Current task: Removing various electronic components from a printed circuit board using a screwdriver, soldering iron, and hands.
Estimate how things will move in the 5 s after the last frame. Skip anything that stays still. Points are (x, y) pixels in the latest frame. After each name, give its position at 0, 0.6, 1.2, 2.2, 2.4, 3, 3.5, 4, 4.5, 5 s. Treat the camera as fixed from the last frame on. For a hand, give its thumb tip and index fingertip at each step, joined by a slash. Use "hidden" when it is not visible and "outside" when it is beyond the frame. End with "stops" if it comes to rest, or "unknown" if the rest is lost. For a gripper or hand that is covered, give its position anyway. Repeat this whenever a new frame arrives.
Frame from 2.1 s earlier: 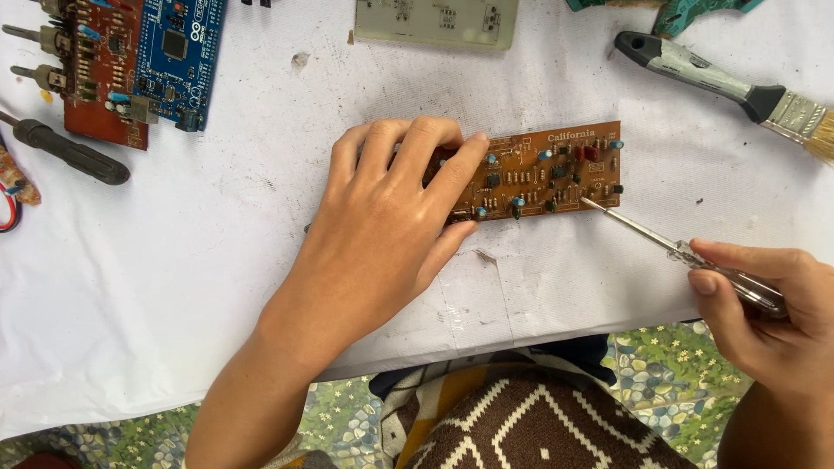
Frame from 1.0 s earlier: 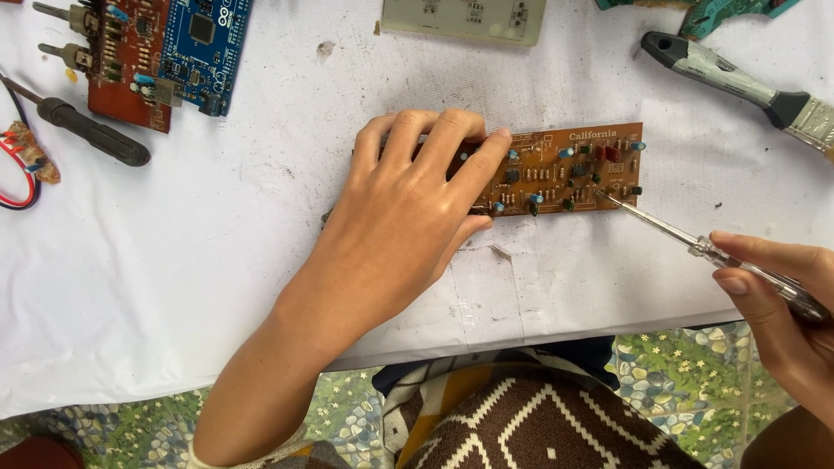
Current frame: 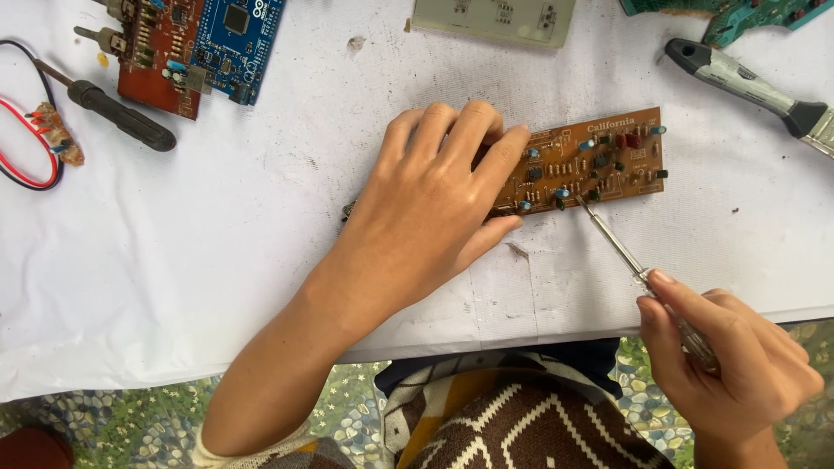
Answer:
clear-handled tester screwdriver: (648, 280) (711, 277) (650, 116) (682, 145) (686, 152) (682, 156) (680, 163) (672, 165) stops
right hand: (646, 288)/(666, 276) (716, 306)/(760, 300) (672, 50)/(689, 66) (721, 108)/(725, 95) (726, 123)/(735, 110) (729, 124)/(727, 121) (718, 135)/(722, 134) (714, 140)/(719, 131) (718, 137)/(716, 132) (711, 136)/(713, 126)

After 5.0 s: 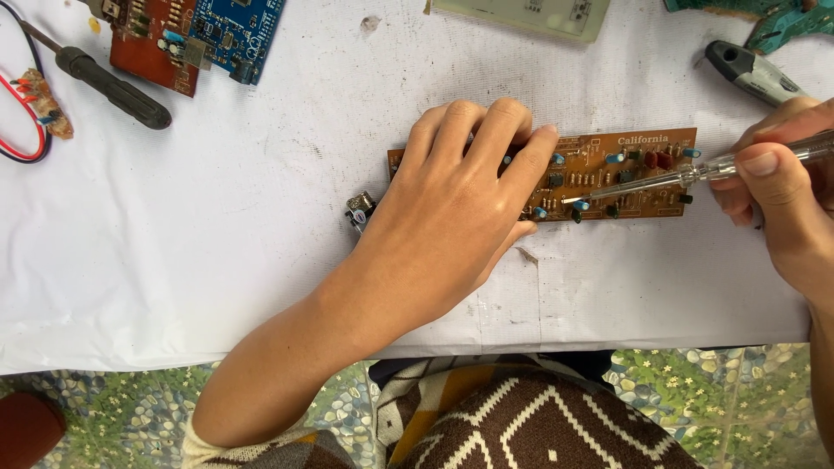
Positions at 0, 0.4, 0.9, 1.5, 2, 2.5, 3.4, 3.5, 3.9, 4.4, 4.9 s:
clear-handled tester screwdriver: (701, 172) (702, 171) (702, 171) (705, 182) (702, 182) (699, 184) (699, 189) (698, 188) (698, 190) stops
right hand: (754, 148)/(757, 137) (751, 146)/(760, 132) (750, 152)/(765, 133) (753, 183)/(770, 156) (751, 171)/(770, 154) (737, 177)/(761, 150) (750, 183)/(764, 156) (749, 184)/(766, 158) (745, 186)/(761, 163) (731, 179)/(757, 160) (737, 187)/(764, 167)

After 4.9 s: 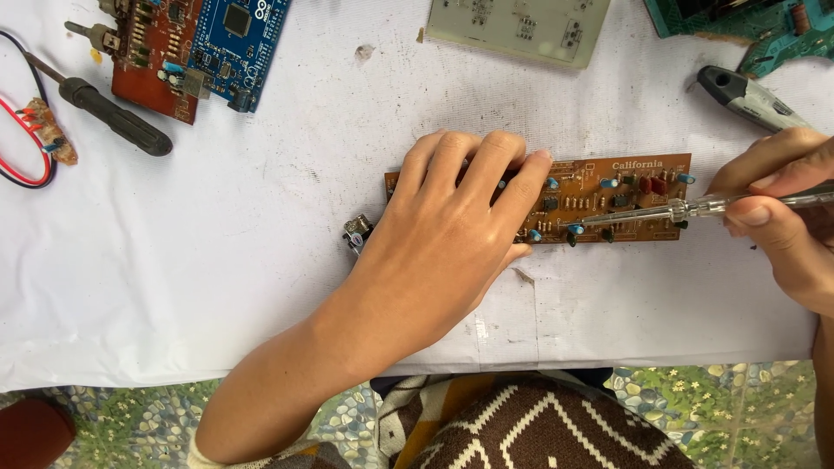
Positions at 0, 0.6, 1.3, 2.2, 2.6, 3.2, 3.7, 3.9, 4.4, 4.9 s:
clear-handled tester screwdriver: (695, 208) (695, 208) hidden (581, 136) (583, 133) (576, 141) (577, 148) (579, 155) (655, 173) (664, 146)
left hand: (528, 243)/(539, 156) (528, 242)/(538, 157) (520, 244)/(533, 166) (522, 241)/(532, 167) (521, 239)/(533, 168) (520, 239)/(534, 169) (521, 238)/(535, 166) (521, 238)/(535, 165) (520, 239)/(536, 164) (533, 244)/(549, 237)

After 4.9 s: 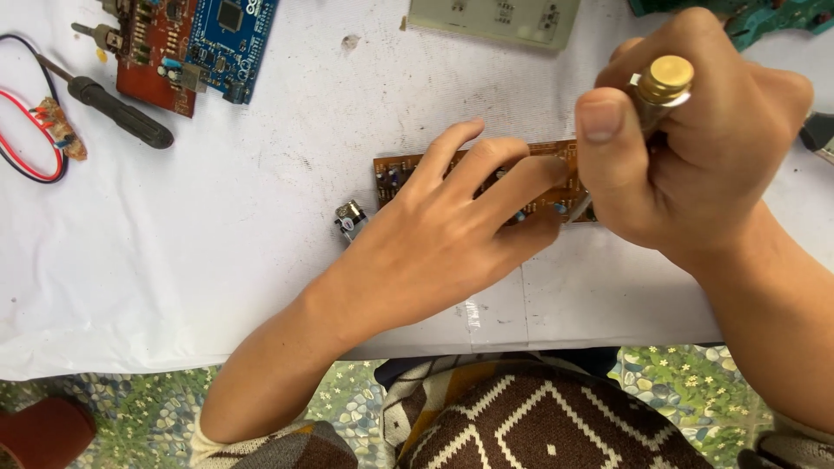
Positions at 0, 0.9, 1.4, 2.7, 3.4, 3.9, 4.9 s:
clear-handled tester screwdriver: (641, 117) (583, 184) (580, 179) (585, 142) (602, 151) (612, 121) (606, 110)
left hand: (521, 223)/(537, 216) (529, 208)/(551, 191) (535, 209)/(555, 190) (527, 224)/(537, 229) (531, 217)/(552, 202) (532, 210)/(540, 210) (531, 186)/(551, 193)
right hand: (586, 79)/(625, 106) (531, 133)/(573, 166) (540, 136)/(579, 171) (541, 100)/(586, 137) (548, 106)/(587, 135) (556, 76)/(600, 104) (573, 53)/(588, 112)

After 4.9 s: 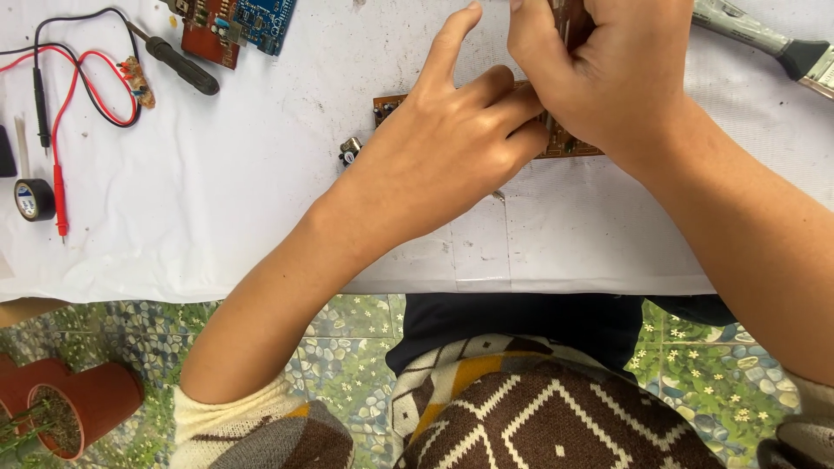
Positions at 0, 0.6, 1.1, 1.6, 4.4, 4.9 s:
left hand: (505, 116)/(524, 123) (508, 118)/(523, 112) (513, 113)/(536, 102) (514, 116)/(524, 108) (496, 134)/(520, 109) (515, 161)/(515, 137)

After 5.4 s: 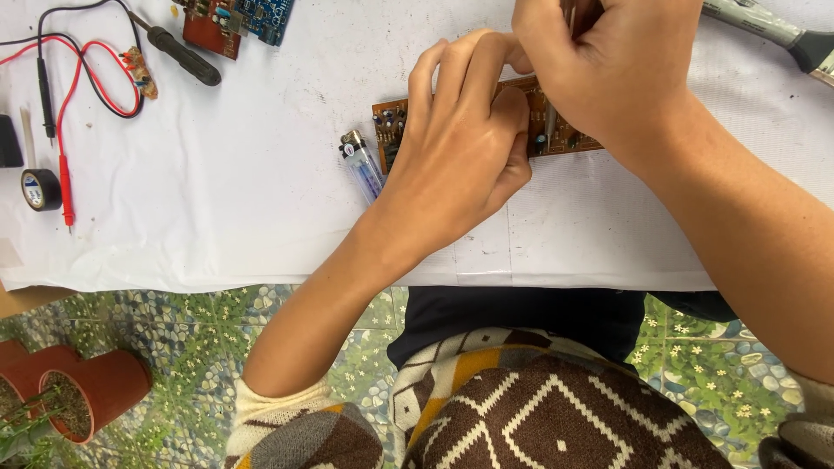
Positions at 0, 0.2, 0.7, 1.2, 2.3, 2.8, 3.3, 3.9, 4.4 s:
left hand: (515, 143)/(507, 135) (520, 156)/(512, 149) (515, 161)/(511, 146) (509, 152)/(508, 137) (511, 152)/(511, 129) (517, 160)/(519, 126) (519, 154)/(519, 131) (516, 157)/(517, 151) (508, 145)/(511, 130)

